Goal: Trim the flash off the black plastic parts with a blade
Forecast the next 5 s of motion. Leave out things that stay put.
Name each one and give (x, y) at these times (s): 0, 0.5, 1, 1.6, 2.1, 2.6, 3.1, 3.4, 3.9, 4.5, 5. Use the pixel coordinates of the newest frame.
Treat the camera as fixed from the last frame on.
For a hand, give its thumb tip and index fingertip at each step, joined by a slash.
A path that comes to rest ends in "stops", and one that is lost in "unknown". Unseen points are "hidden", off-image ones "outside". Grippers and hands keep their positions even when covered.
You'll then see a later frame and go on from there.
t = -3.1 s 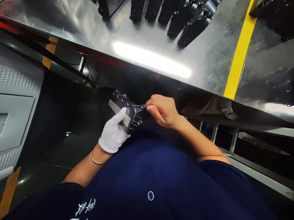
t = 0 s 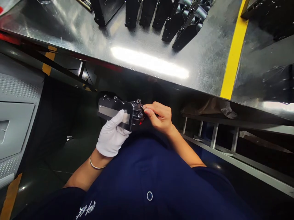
black plastic housing with grey strip: (119, 112) (101, 109) (93, 110) (102, 109) (104, 108) (111, 109) (125, 117) (125, 116) (127, 117) (128, 116) (124, 114)
thin metal trimming blade: (145, 108) (140, 114) (140, 112) (143, 111) (157, 115) (162, 118) (164, 111) (165, 110) (165, 110) (165, 111) (163, 114)
left hand: (118, 114)/(124, 103) (115, 112)/(110, 98) (123, 118)/(119, 112) (123, 112)/(121, 107) (126, 114)/(121, 103) (127, 115)/(126, 107) (131, 117)/(131, 123) (130, 115)/(130, 116) (133, 117)/(134, 119) (131, 115)/(133, 117) (131, 114)/(133, 119)
right hand: (144, 110)/(139, 110) (143, 115)/(138, 118) (141, 114)/(139, 120) (145, 113)/(143, 113) (144, 115)/(146, 116) (145, 129)/(151, 129) (142, 139)/(153, 117) (142, 138)/(154, 118) (143, 136)/(153, 118) (144, 135)/(158, 118) (146, 129)/(153, 116)

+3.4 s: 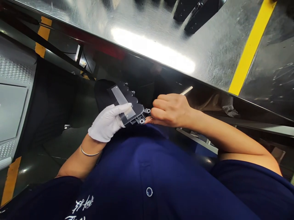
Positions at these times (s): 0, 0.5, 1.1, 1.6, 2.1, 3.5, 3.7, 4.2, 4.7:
black plastic housing with grey strip: (127, 105) (129, 106) (130, 105) (126, 103) (130, 105) (137, 121) (137, 121) (135, 119) (133, 117)
thin metal trimming blade: (171, 101) (171, 101) (171, 102) (169, 105) (169, 104) (161, 111) (160, 99) (150, 109) (150, 113)
left hand: (132, 104)/(132, 105) (136, 106)/(136, 109) (134, 104)/(135, 106) (133, 103)/(135, 108) (137, 106)/(138, 108) (139, 109)/(133, 118) (137, 107)/(133, 116) (133, 102)/(130, 111) (131, 100)/(126, 111)
right hand: (145, 129)/(157, 109) (145, 127)/(157, 110) (146, 126)/(162, 109) (149, 119)/(157, 107) (148, 129)/(157, 107) (146, 108)/(143, 107) (149, 98)/(146, 98) (148, 109)/(146, 114) (150, 111)/(150, 117)

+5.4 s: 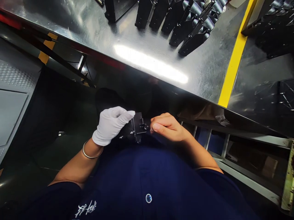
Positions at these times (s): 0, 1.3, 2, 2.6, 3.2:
black plastic housing with grey strip: (134, 127) (131, 119) (130, 119) (134, 117) (134, 117)
thin metal trimming blade: (155, 128) (147, 112) (155, 116) (157, 120) (160, 120)
left hand: (133, 112)/(127, 121) (131, 101)/(128, 115) (128, 102)/(126, 115) (130, 102)/(122, 116) (127, 102)/(121, 116)
right hand: (151, 129)/(152, 132) (151, 114)/(148, 116) (145, 116)/(144, 116) (148, 121)/(150, 125) (147, 127)/(149, 119)

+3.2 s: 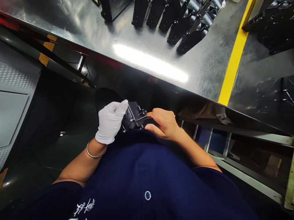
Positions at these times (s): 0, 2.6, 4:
black plastic housing with grey strip: (134, 116) (218, 16) (218, 16)
black plastic housing with grey strip: hidden (257, 38) (171, 71)
thin metal trimming blade: (158, 120) (261, 78) (209, 94)
right hand: (145, 127)/(148, 118) (244, 49)/(254, 47) (200, 66)/(193, 65)

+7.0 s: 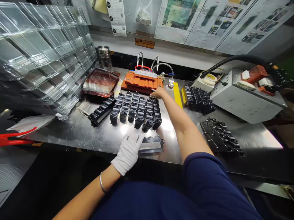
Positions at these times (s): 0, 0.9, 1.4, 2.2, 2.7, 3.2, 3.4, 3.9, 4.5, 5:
black plastic housing with grey strip: (148, 145) (125, 167) (123, 168) (122, 166) (122, 166) (121, 165) (122, 161) stops
thin metal trimming blade: hidden (153, 149) (153, 143) (152, 144) (150, 153) (150, 153) (149, 155) (149, 150) (147, 145) (148, 149)
left hand: (135, 146)/(142, 134) (123, 175)/(131, 172) (124, 182)/(131, 177) (123, 178)/(129, 172) (123, 180)/(129, 173) (123, 179)/(128, 172) (122, 175)/(128, 168) (120, 171)/(128, 166) stops
right hand: (151, 97)/(156, 93) (137, 145)/(140, 144) (135, 143)/(139, 143) (135, 142)/(140, 142) (135, 153)/(140, 153) (133, 154)/(139, 153) (133, 154)/(138, 153) (132, 150)/(138, 150) (130, 151)/(135, 149) (132, 149)/(137, 149)

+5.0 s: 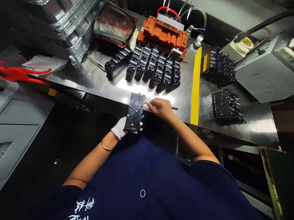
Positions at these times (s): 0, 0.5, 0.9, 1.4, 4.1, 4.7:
black plastic housing with grey strip: (135, 113) (136, 113) (136, 114) (131, 127) hidden (81, 132)
thin metal trimming blade: (162, 106) (159, 113) (159, 115) hidden (123, 127) (127, 135)
left hand: (134, 121)/(141, 118) (135, 121)/(141, 118) (137, 120)/(141, 119) (124, 123)/(129, 126) unknown
right hand: (147, 104)/(150, 106) (147, 107)/(149, 110) (147, 108)/(148, 110) (145, 114)/(143, 111) (122, 130)/(123, 131) (117, 138)/(116, 136)

